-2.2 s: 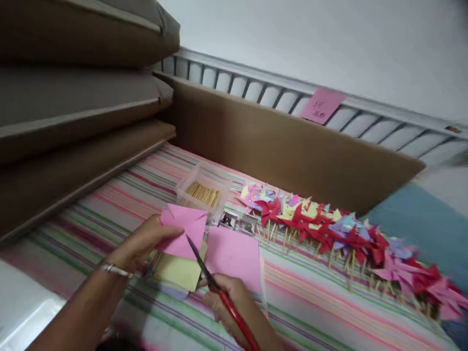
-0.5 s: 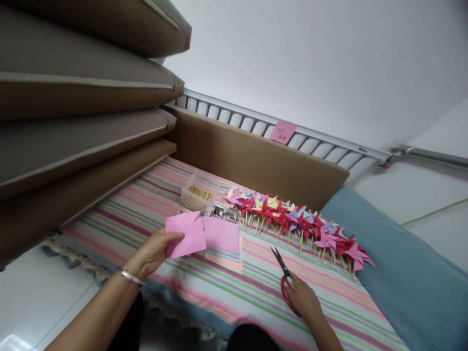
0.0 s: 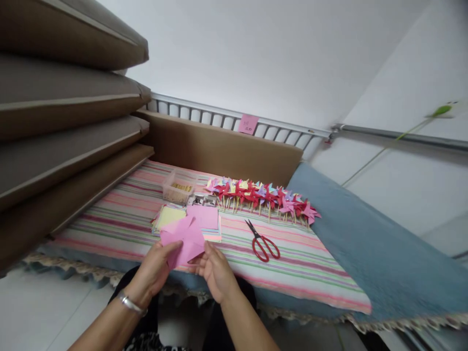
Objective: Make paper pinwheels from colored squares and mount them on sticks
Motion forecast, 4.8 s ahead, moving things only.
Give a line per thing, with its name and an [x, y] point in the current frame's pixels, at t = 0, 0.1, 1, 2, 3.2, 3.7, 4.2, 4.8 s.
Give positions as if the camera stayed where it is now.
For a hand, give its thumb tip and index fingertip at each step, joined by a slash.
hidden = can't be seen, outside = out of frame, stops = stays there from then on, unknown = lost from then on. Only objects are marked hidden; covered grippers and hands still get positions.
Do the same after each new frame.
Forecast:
pink paper pinwheel sheet: [183, 242] [186, 243] [192, 196] [193, 200] [201, 200] [189, 201] [196, 204] [192, 203]
left hand: [186, 240]/[188, 232] [191, 243]/[192, 235] [192, 196]/[191, 194] [192, 204]/[191, 200] [192, 200]/[195, 198] [189, 205]/[189, 204] [190, 203]/[193, 200] [192, 203]/[194, 200]
right hand: [204, 242]/[197, 246] [202, 244]/[199, 244] [216, 193]/[204, 197] [200, 201]/[200, 203] [203, 202]/[201, 205] [191, 205]/[189, 203] [202, 203]/[205, 201] [197, 205]/[202, 201]

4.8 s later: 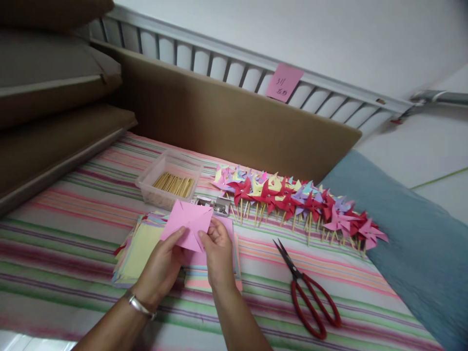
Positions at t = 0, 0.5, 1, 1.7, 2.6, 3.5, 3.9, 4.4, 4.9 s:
pink paper pinwheel sheet: [188, 225] [191, 230] [189, 236] [176, 226] [173, 222] [184, 231] [188, 231] [187, 229] [194, 245]
left hand: [189, 227]/[193, 220] [180, 223]/[186, 220] [193, 233]/[196, 224] [180, 224]/[180, 217] [174, 220]/[172, 216] [189, 230]/[192, 231] [192, 231]/[195, 235] [190, 233]/[187, 238] [197, 248]/[198, 245]
right hand: [199, 230]/[207, 217] [208, 227]/[213, 214] [204, 230]/[207, 216] [210, 225]/[209, 218] [200, 233]/[200, 227] [191, 237]/[188, 245] [195, 234]/[194, 240] [197, 234]/[198, 234] [192, 245]/[192, 237]

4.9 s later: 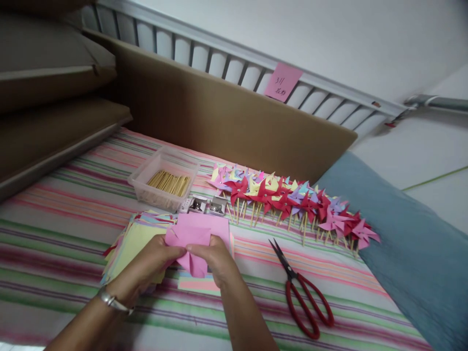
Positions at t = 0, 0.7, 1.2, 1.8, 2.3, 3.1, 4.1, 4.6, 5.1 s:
pink paper pinwheel sheet: [188, 246] [195, 232] [178, 229] [168, 226] [181, 231] [185, 233] [196, 241] [194, 234] [175, 223]
left hand: [191, 248]/[192, 245] [192, 237]/[192, 241] [180, 228]/[179, 230] [170, 225]/[169, 225] [184, 233]/[180, 243] [187, 234]/[186, 238] unknown
right hand: [186, 246]/[186, 237] [197, 229]/[199, 222] [193, 230]/[190, 230] [178, 245]/[172, 245] [185, 235]/[185, 244] [187, 234]/[188, 243] [199, 242]/[206, 216] [195, 234]/[210, 216] [197, 236]/[197, 221]

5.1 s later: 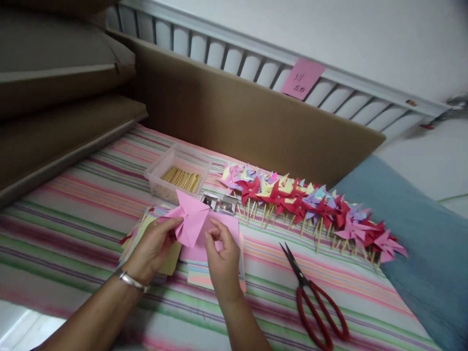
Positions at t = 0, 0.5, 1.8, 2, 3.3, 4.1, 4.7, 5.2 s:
pink paper pinwheel sheet: [187, 217] [188, 224] [197, 228] [196, 228] [206, 232] [188, 227] [198, 233] [200, 235]
left hand: [185, 218]/[183, 218] [188, 223]/[183, 228] [200, 231]/[199, 227] [197, 230]/[199, 225] [208, 236]/[210, 235] [188, 226]/[191, 221] [202, 236]/[199, 234] [205, 236]/[200, 238]
right hand: [208, 232]/[208, 218] [192, 235]/[189, 236] [201, 230]/[202, 238] [202, 230]/[202, 234] [207, 232]/[222, 210] [201, 243]/[192, 238] [201, 238]/[201, 243] [201, 237]/[204, 245]

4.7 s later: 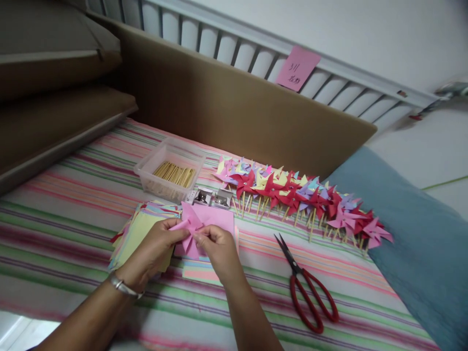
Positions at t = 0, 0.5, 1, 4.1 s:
pink paper pinwheel sheet: [192, 228] [194, 230] [193, 229] [133, 215]
left hand: [196, 232]/[193, 229] [199, 232]/[194, 234] [198, 230]/[197, 230] [132, 215]/[129, 210]
right hand: [194, 233]/[195, 238] [195, 232]/[198, 241] [197, 231]/[199, 233] [212, 198]/[217, 194]

